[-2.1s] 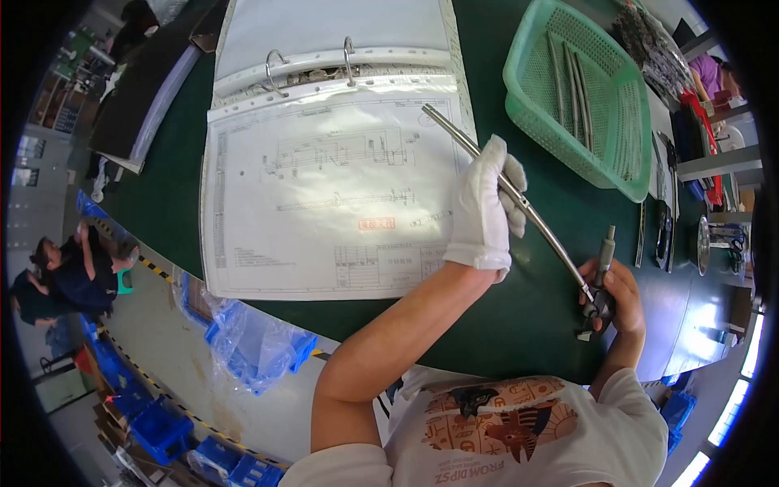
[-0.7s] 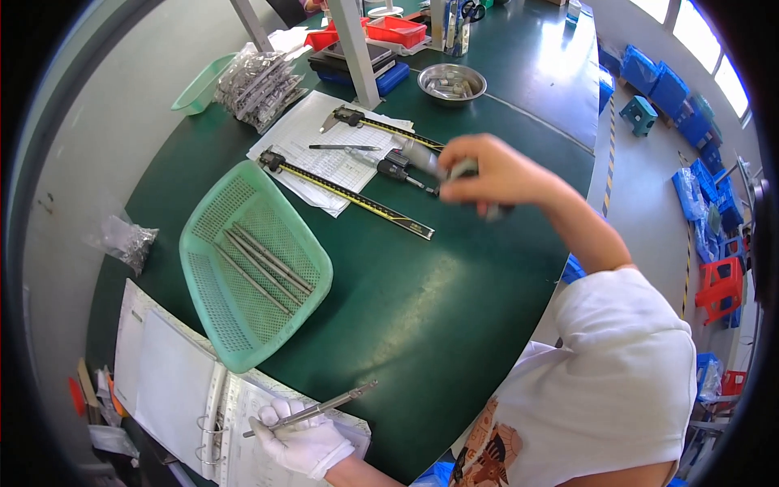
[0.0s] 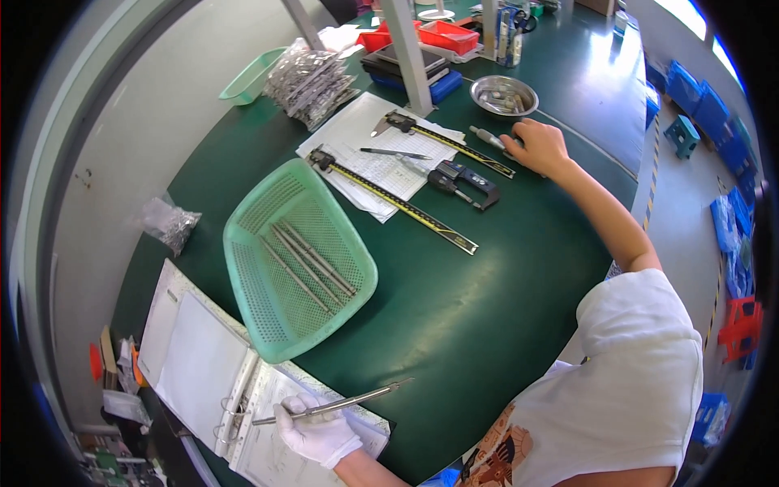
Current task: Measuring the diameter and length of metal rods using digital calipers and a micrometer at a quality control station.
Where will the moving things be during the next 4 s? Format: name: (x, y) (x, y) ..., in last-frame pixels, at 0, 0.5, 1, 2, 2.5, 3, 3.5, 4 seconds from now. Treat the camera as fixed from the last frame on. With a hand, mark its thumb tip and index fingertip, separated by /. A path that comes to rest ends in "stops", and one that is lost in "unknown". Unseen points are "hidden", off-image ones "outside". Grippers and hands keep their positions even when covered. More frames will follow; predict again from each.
digital micrometer: (506, 146) hidden hidden (509, 162) stops
short digital caliper: (436, 138) hidden hidden (327, 274) (349, 306) (356, 312) (355, 329) (351, 327)
steel rod: (326, 407) (321, 380) (314, 395) (345, 362) (357, 373) (368, 378) (396, 422) (395, 404)
left hand: (265, 415)/(287, 415) (285, 388)/(310, 378) (272, 403)/(299, 395) (277, 426)/(287, 416) (293, 420)/(301, 418) (299, 410)/(306, 418) (312, 408)/(325, 405) (310, 406)/(313, 402)

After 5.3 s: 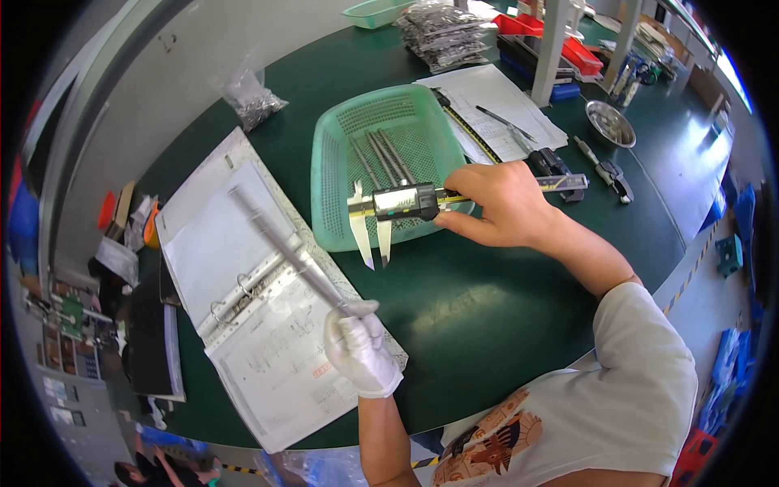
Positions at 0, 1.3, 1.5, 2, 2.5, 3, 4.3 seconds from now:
short digital caliper: (448, 197) (447, 228) (449, 229) (448, 232) (450, 234) (459, 233) (461, 207)
steel rod: (298, 262) (455, 234) (453, 237) (452, 239) (442, 263) (380, 318) (336, 297)
left hand: (340, 319)/(363, 310) (406, 315)/(406, 306) (405, 315)/(408, 307) (406, 319)/(408, 300) (403, 319)/(410, 304) (395, 324)/(397, 300) (377, 318)/(382, 302)
right hand: (446, 220)/(465, 197) (459, 254)/(460, 224) (460, 255)/(461, 226) (463, 258)/(459, 232) (459, 258)/(467, 229) (461, 258)/(477, 227) (458, 239)/(472, 219)

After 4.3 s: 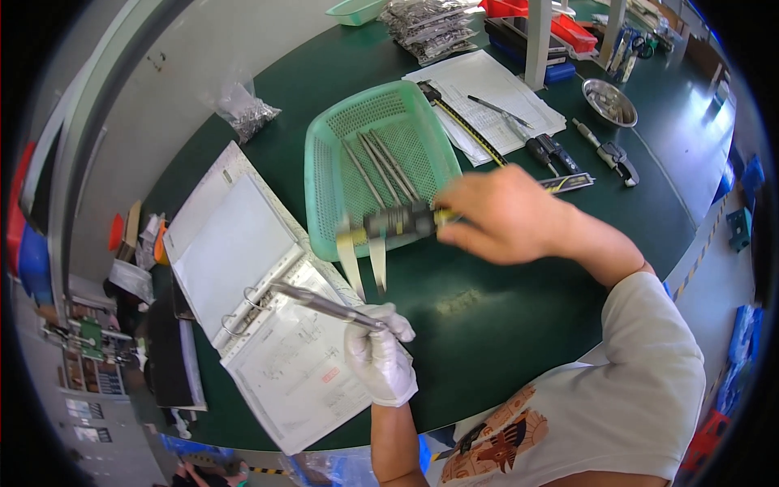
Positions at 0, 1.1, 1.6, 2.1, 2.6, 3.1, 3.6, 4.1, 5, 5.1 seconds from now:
short digital caliper: (450, 212) (523, 58) (444, 194) (440, 228) (440, 228) (454, 230) (441, 232) (445, 233) (508, 63) (505, 63)
steel rod: (335, 309) (357, 187) stops
steel rod: (366, 180) (343, 173) (342, 250) (348, 255) (363, 260) (353, 308) (359, 278) (355, 296) (348, 191) (357, 191)
left hand: (374, 328)/(380, 311) (342, 172)/(347, 178) (372, 303)/(368, 284) (380, 309)/(378, 295) (385, 310)/(382, 302) (389, 326)/(375, 299) (383, 314)/(374, 296) (388, 321)/(376, 301) (350, 197)/(352, 188) (364, 198)/(356, 194)
right hand: (449, 246)/(463, 222) (523, 67)/(526, 75) (451, 209)/(463, 196) (449, 246)/(463, 229) (448, 250)/(468, 230) (455, 256)/(474, 230) (451, 255)/(459, 229) (450, 258)/(470, 230) (511, 76)/(514, 74) (506, 81)/(513, 66)

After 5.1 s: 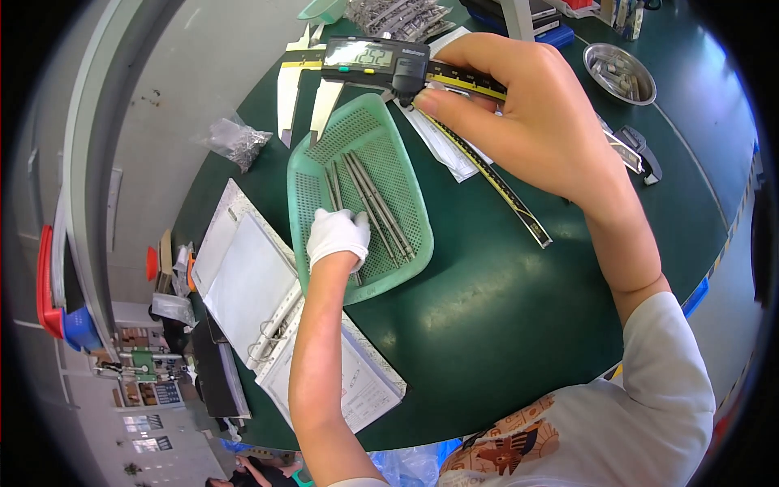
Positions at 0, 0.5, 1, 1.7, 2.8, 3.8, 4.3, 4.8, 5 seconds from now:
short digital caliper: (444, 75) (419, 130) (398, 230) (408, 285) (405, 291) (400, 188) (445, 3) (421, 57) (410, 115)
steel rod: (370, 209) (360, 221) (260, 336) (306, 337) (306, 365) (258, 335) (348, 214) (352, 208) (352, 208)
steel rod: (379, 207) (379, 207) (379, 207) (379, 207) (379, 207) (379, 207) (379, 207) (373, 212) (299, 231)
left hand: (353, 225)/(347, 219) (359, 207)/(361, 211) (326, 349)/(325, 329) (361, 364)/(347, 353) (356, 372)/(362, 347) (312, 342)/(302, 321) (359, 209)/(352, 213) (377, 196)/(383, 212) (305, 234)/(323, 233)
right hand: (447, 104)/(459, 74) (412, 151)/(438, 126) (394, 253)/(416, 229) (420, 309)/(419, 279) (410, 317)/(424, 285) (397, 216)/(419, 190) (459, 5)/(458, 40) (427, 80)/(436, 87) (404, 135)/(424, 123)

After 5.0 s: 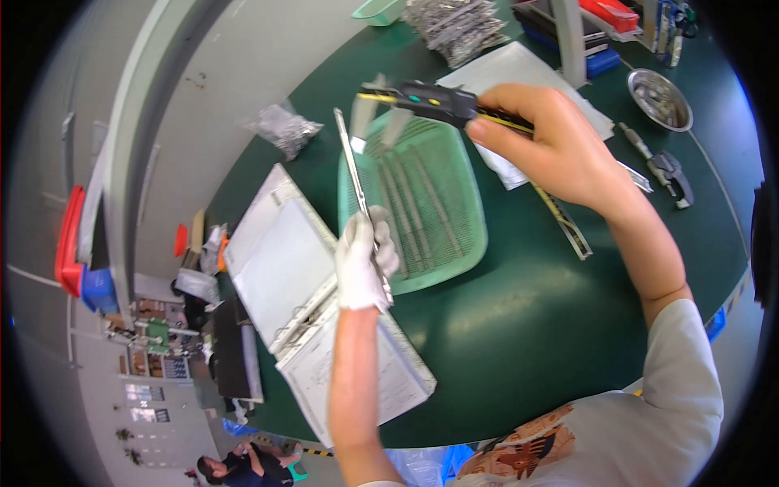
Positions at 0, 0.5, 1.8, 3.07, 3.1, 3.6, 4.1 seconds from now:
short digital caliper: (484, 112) (445, 253) (457, 267) (463, 255) (466, 242) (524, 64) (505, 89)
steel rod: (363, 207) (340, 302) (344, 328) (342, 323) (335, 324) (384, 207) hidden
left hand: (361, 216)/(378, 218) (386, 342)/(386, 318) (394, 351)/(386, 323) (390, 347)/(381, 323) (387, 347)/(378, 322) (385, 222)/(388, 215) (429, 214)/(419, 217)
right hand: (480, 128)/(493, 121) (447, 271)/(464, 257) (457, 296)/(486, 266) (466, 271)/(491, 247) (469, 260)/(495, 239) (517, 78)/(530, 73) (498, 102)/(521, 100)

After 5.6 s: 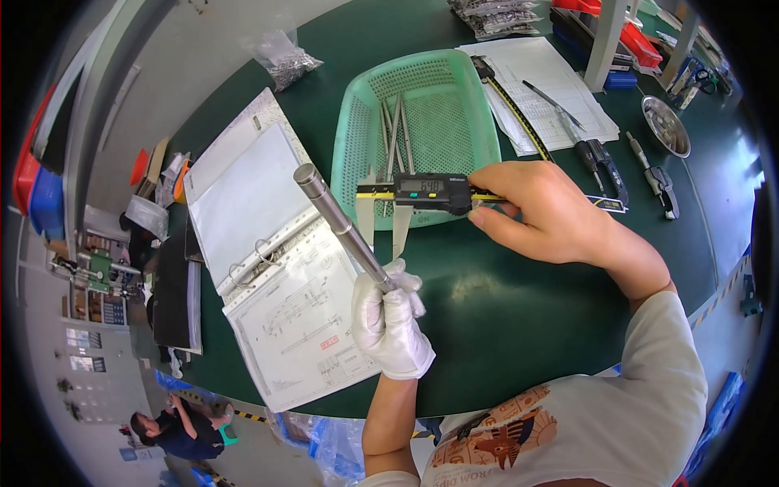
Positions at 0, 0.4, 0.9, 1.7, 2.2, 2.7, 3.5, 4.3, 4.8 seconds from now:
short digital caliper: (477, 196) (479, 211) (479, 213) (481, 211) (485, 213) (480, 213) (590, 67) (613, 105) (613, 108)
steel rod: (348, 236) (362, 240) (359, 277) (363, 274) (360, 283) (360, 295) (376, 292) (462, 320) (479, 327)
left hand: (393, 291)/(393, 265) (402, 300)/(386, 268) (399, 299)/(394, 275) (404, 301)/(391, 271) (402, 298)/(387, 270) (399, 298)/(389, 275) (427, 276)/(421, 261) (498, 318)/(457, 325) (508, 329)/(468, 331)
right hand: (483, 219)/(491, 198) (481, 238)/(497, 218) (477, 239)/(509, 215) (483, 238)/(511, 214) (487, 240)/(512, 215) (480, 239)/(512, 214) (603, 80)/(614, 95) (622, 118)/(628, 114) (621, 124)/(629, 122)

